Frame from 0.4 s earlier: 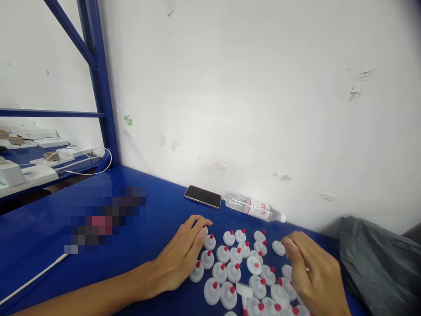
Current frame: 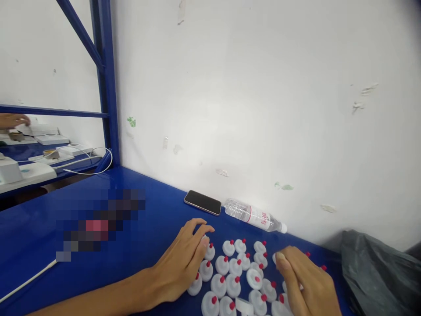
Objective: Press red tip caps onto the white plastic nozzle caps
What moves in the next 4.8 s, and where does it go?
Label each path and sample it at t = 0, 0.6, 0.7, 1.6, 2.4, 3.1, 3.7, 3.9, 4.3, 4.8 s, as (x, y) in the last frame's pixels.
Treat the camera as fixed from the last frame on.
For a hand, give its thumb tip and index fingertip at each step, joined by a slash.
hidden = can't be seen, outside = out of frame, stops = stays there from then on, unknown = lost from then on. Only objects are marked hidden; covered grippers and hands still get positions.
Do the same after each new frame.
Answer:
white plastic nozzle cap: hidden (210, 256) (234, 258) (254, 283) (293, 253) (285, 268) hidden hidden hidden hidden
white plastic nozzle cap: (204, 240) (204, 240) (204, 240) (204, 240) (204, 240) (204, 240) (204, 240) (204, 240) (204, 240) (249, 264)
left hand: (203, 240)/(213, 232) (216, 265)/(232, 258) (225, 271)/(239, 264) (242, 296)/outside (208, 223)/(200, 230) (194, 227)/(194, 230) (192, 226)/(194, 232) (198, 224)/(198, 230) (212, 235)/(210, 236) (240, 263)/(243, 259)
right hand: (282, 261)/(280, 276) (282, 277)/(266, 256) (277, 278)/(260, 252) (261, 304)/(241, 248) (286, 245)/(277, 242) (278, 260)/(278, 263) (279, 261)/(279, 272) (279, 258)/(279, 267) (279, 261)/(277, 271) (255, 301)/(258, 253)

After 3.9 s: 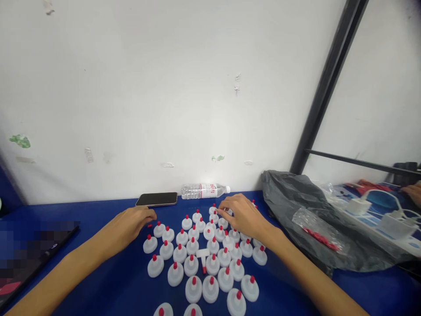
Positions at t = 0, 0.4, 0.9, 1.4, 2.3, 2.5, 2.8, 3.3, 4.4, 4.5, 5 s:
white plastic nozzle cap: (159, 230) (159, 230) (187, 221) (194, 235) (237, 184) (231, 195) (227, 203) (222, 211) hidden hidden hidden
white plastic nozzle cap: (150, 245) (150, 245) (150, 245) (150, 245) (150, 245) (150, 245) (150, 245) (150, 245) (153, 245) (156, 237) (191, 227)
left hand: (150, 220)/(153, 225) (163, 220)/(165, 224) (176, 224)/(181, 221) (186, 238)/(192, 234) (155, 205)/(149, 219) (154, 210)/(152, 216) (150, 218)/(149, 224) (146, 229)/(140, 235) (158, 230)/(139, 242) (160, 224)/(140, 238) (182, 230)/(180, 229)
right hand: (217, 209)/(219, 216) (213, 210)/(215, 218) (192, 242)/(189, 210) (189, 246)/(187, 230) (235, 188)/(232, 182) (228, 197)/(225, 195) (224, 202)/(224, 202) (223, 209)/(221, 209) (223, 207)/(222, 213) (223, 202)/(222, 210) (186, 251)/(185, 213)

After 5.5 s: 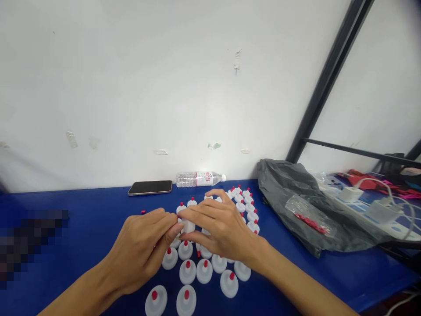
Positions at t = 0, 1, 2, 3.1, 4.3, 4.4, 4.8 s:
white plastic nozzle cap: (187, 226) (226, 199) (223, 203) hidden hidden hidden hidden
white plastic nozzle cap: (163, 222) (163, 222) (163, 222) (186, 214) (226, 184) (221, 188) (218, 195)
left hand: (177, 224)/(168, 246) (149, 212)/(151, 214) (146, 219)/(149, 223) (174, 217)/(179, 213) (144, 192)/(138, 203) (150, 199)/(147, 206) (152, 213)/(154, 217)
right hand: (176, 238)/(178, 219) (223, 196)/(224, 199) (220, 198)/(221, 202) (186, 228)/(184, 197) (223, 182)/(222, 181) (217, 188)/(218, 187) (214, 195)/(214, 195)

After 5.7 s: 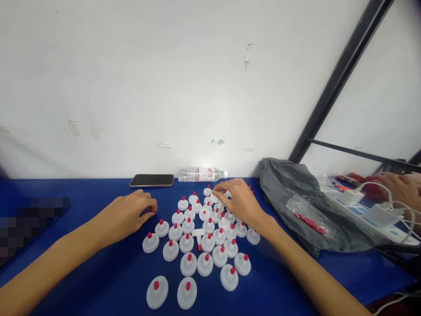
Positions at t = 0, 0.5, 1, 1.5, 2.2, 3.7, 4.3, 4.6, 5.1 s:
white plastic nozzle cap: (151, 242) (151, 242) (151, 242) (147, 244) (166, 220) (232, 185) (232, 193) hidden hidden
white plastic nozzle cap: (162, 228) (162, 228) (162, 228) (162, 228) (162, 228) (162, 228) (162, 228) (162, 228) (173, 211)
left hand: (152, 211)/(151, 216) (152, 211)/(151, 216) (156, 207)/(154, 213) (160, 233)/(129, 231) (160, 228)/(149, 229) (154, 209)/(154, 211) (153, 214)/(154, 217) (165, 208)/(155, 219) (174, 206)/(165, 216)
right hand: (213, 192)/(213, 195) (216, 196)/(216, 200) (212, 198)/(213, 200) (214, 190)/(212, 192) (204, 200)/(198, 194) (230, 182)/(230, 183) (231, 194)/(233, 194) (231, 184)/(231, 190) (201, 203)/(199, 195)

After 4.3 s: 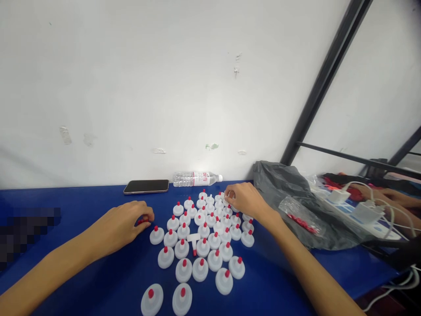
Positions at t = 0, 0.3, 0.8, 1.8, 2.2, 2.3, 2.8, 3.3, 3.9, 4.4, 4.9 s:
white plastic nozzle cap: (157, 235) (157, 235) (169, 217) (239, 169) (225, 187) (226, 186) (222, 190) (215, 187) (212, 192) hidden hidden
left hand: (149, 221)/(149, 225) (160, 215)/(150, 226) (169, 212)/(160, 223) (149, 195)/(137, 214) (158, 218)/(160, 223) (157, 219)/(160, 222) (155, 219)/(158, 224) (152, 219)/(158, 224) (154, 219)/(159, 225) (154, 220)/(159, 225) (177, 235)/(156, 251)
right hand: (226, 198)/(228, 198) (226, 188)/(226, 193) (196, 208)/(194, 200) (232, 174)/(230, 168) (221, 184)/(222, 185) (224, 184)/(224, 185) (221, 188)/(220, 189) (219, 189)/(214, 189) (218, 193)/(212, 191) (220, 192)/(211, 192) (217, 193)/(209, 194)

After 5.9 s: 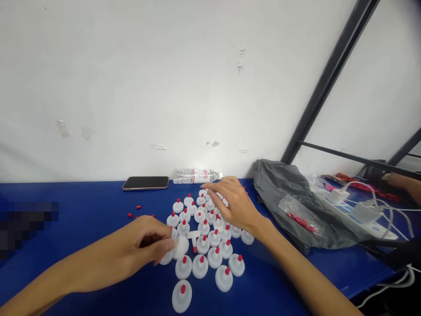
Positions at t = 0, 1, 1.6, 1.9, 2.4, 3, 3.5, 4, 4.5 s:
white plastic nozzle cap: (180, 248) (195, 207) (194, 209) (193, 215) hidden hidden hidden hidden hidden
white plastic nozzle cap: (166, 257) (166, 257) (166, 257) (166, 257) (167, 253) (183, 225) (213, 186) (196, 205) (193, 205)
small red tip cap: hidden (171, 220) hidden hidden hidden hidden (149, 243) hidden hidden
left hand: (180, 234)/(157, 256) (166, 220)/(153, 245) (158, 230)/(148, 243) (157, 229)/(147, 239) (171, 243)/(156, 258) (172, 221)/(172, 231) (157, 202)/(139, 224) (166, 218)/(159, 230) (171, 225)/(169, 232)
right hand: (211, 195)/(202, 191) (200, 203)/(198, 196) (196, 208)/(197, 207) (191, 219)/(193, 216) (188, 224)/(187, 222) (176, 248)/(176, 212) (206, 194)/(203, 186) (196, 208)/(197, 205) (199, 202)/(197, 198)

